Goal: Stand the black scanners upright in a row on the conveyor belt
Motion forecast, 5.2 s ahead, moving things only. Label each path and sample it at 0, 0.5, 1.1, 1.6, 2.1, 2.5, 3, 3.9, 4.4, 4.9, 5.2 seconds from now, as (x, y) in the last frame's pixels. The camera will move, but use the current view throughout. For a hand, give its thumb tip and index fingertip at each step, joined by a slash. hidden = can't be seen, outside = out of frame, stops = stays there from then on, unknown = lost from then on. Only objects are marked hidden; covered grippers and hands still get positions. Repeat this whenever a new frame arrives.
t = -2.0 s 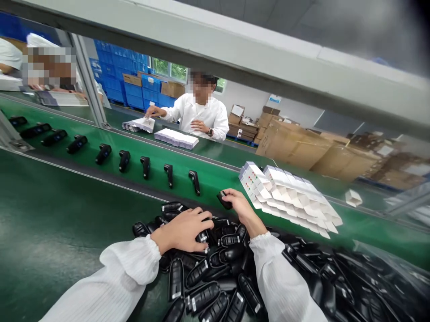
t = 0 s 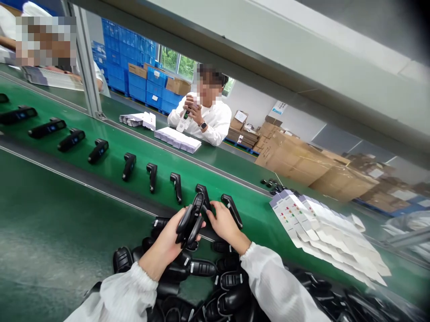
bunch of black plastic covers: (191, 222) (196, 227) (190, 230) (187, 226) (181, 222) (177, 218) (176, 221) (174, 219) (179, 221) (190, 230) (193, 232)
black plastic cover: hidden hidden hidden hidden (197, 220) (206, 203) hidden hidden hidden hidden hidden
left hand: (190, 207)/(199, 214) (195, 212)/(202, 219) (194, 210)/(200, 215) (188, 202)/(196, 209) (197, 216)/(189, 203) (192, 216)/(183, 202) (188, 214)/(184, 208) (192, 214)/(185, 203) (191, 211)/(190, 202) (204, 212)/(205, 208) (206, 216)/(212, 222)
right hand: (209, 210)/(208, 204) (216, 205)/(220, 193) (214, 216)/(207, 208) (207, 208)/(208, 196) (200, 209)/(196, 210) (203, 200)/(200, 199) (209, 207)/(207, 193) (188, 215)/(188, 203) (212, 214)/(213, 201) (218, 210)/(222, 196) (206, 206)/(203, 208)

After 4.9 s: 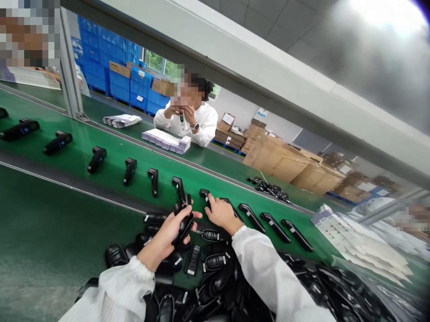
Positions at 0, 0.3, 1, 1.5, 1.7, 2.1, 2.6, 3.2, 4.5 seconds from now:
bunch of black plastic covers: (183, 222) (185, 223) (178, 223) (177, 218) (174, 216) (168, 216) (168, 214) (165, 213) (172, 217)
black plastic cover: hidden hidden hidden (183, 201) (194, 193) hidden hidden hidden hidden
black plastic cover: hidden hidden hidden hidden hidden hidden (181, 207) (193, 201) hidden
left hand: (195, 205)/(196, 202) (197, 208)/(203, 214) (185, 207)/(191, 207) (185, 201)/(186, 201) (188, 210)/(184, 202) (179, 212)/(177, 199) (180, 204)/(176, 196) (176, 207)/(173, 195) (183, 208)/(179, 205)
right hand: (209, 206)/(211, 193) (197, 201)/(194, 203) (200, 200)/(201, 193) (183, 203)/(185, 201) (193, 192)/(196, 192) (196, 204)/(196, 197) (185, 203)/(184, 200) (190, 204)/(190, 198) (199, 199)/(197, 196)

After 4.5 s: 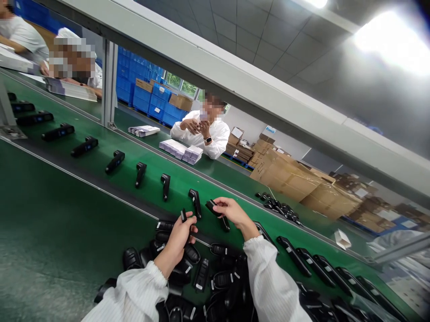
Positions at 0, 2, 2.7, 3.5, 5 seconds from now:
black plastic cover: hidden hidden (196, 224) (237, 225) hidden
left hand: (197, 218)/(193, 214) (185, 226)/(184, 210) (206, 215)/(201, 211) (239, 282)/(240, 240) (223, 288)/(226, 271)
right hand: (212, 210)/(210, 207) (199, 206)/(201, 201) (242, 227)/(242, 224) (236, 222)/(231, 212) (238, 271)/(234, 264)

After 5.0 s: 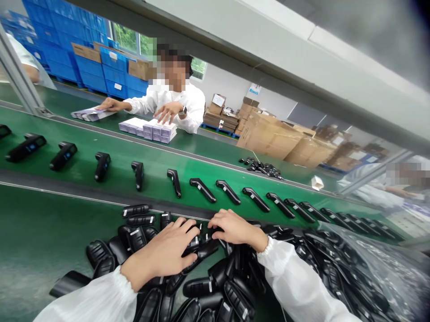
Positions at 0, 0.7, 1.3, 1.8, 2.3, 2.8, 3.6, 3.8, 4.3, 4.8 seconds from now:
bunch of black plastic covers: (195, 243) (195, 244) (163, 208) (158, 214) (160, 217) (154, 221) (146, 218) (142, 217) (132, 214) (132, 214)
black plastic cover: (214, 231) (207, 199) hidden hidden hidden hidden hidden hidden hidden hidden
black plastic cover: hidden hidden hidden (171, 202) (186, 189) hidden hidden hidden hidden hidden
black plastic cover: hidden hidden hidden hidden hidden hidden (145, 203) (150, 197) (159, 184) (170, 184)
left hand: (195, 255)/(200, 239) (190, 260)/(200, 243) (166, 202)/(168, 198) (163, 202)/(169, 197) (163, 199)/(171, 196) (159, 194)/(171, 203) (152, 196)/(149, 190) (148, 196)/(143, 192) (133, 195)/(130, 189) (131, 198)/(131, 190)
right hand: (214, 235)/(211, 230) (203, 201)/(200, 197) (201, 194)/(201, 185) (179, 189)/(182, 189) (185, 192)/(187, 184) (165, 194)/(163, 201) (178, 189)/(180, 186) (170, 187)/(173, 185) (159, 183)/(163, 184) (170, 188)/(172, 182)

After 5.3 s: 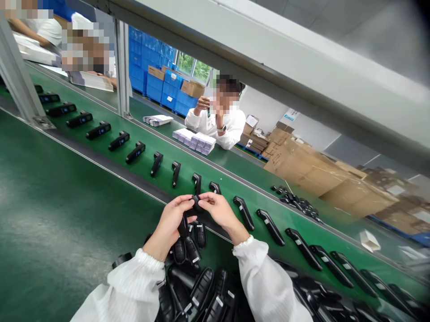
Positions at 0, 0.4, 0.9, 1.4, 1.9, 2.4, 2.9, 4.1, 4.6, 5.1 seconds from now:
black plastic cover: (197, 203) (205, 199) hidden hidden hidden hidden hidden hidden hidden hidden
black plastic cover: hidden (178, 218) (182, 209) (200, 197) (208, 191) hidden hidden hidden hidden hidden
black plastic cover: hidden hidden hidden (182, 217) (186, 206) (199, 215) (206, 200) hidden hidden hidden
black plastic cover: hidden hidden hidden hidden hidden hidden hidden hidden (180, 219) (197, 201)
left hand: (195, 203)/(192, 197) (182, 203)/(183, 194) (185, 201)/(180, 194) (174, 224)/(184, 215) (182, 213)/(186, 210) (195, 216)/(199, 214) (213, 241)/(210, 230) (182, 233)/(188, 225) (172, 226)/(175, 226) (198, 218)/(193, 207)
right hand: (200, 202)/(199, 198) (205, 198)/(206, 193) (209, 193)/(211, 190) (201, 194)/(199, 191) (209, 195)/(210, 191) (214, 196)/(216, 189) (205, 196)/(203, 194) (198, 196)/(198, 190) (208, 193)/(209, 186) (198, 196)/(200, 191)

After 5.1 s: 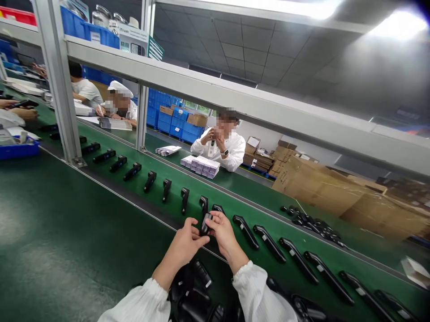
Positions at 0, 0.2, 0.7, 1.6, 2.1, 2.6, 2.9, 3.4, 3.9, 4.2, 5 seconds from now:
black plastic cover: hidden hidden (201, 235) (211, 216) (220, 218) hidden hidden hidden hidden hidden hidden
black plastic cover: hidden hidden hidden hidden hidden (200, 246) (206, 239) (223, 222) hidden hidden hidden
black plastic cover: hidden hidden hidden hidden hidden hidden hidden (211, 275) (203, 236) (211, 244) hidden
black plastic cover: hidden hidden hidden hidden hidden hidden hidden hidden (187, 280) (187, 280) (190, 254)
left hand: (208, 241)/(203, 230) (201, 270)/(204, 259) (196, 229)/(196, 231) (200, 239)/(193, 237) (194, 254)/(200, 255) (195, 235)/(197, 237) (199, 229)/(201, 233) (205, 276)/(212, 273) (201, 235)/(205, 229) (209, 233)/(212, 236) (193, 254)/(190, 247)
right hand: (207, 219)/(209, 214) (208, 220)/(207, 214) (217, 216)/(218, 213) (212, 219)/(211, 217) (222, 224)/(222, 218) (221, 224)/(223, 215) (207, 238)/(204, 232) (220, 225)/(220, 219) (227, 225)/(228, 215) (218, 244)/(211, 237) (228, 223)/(229, 218)

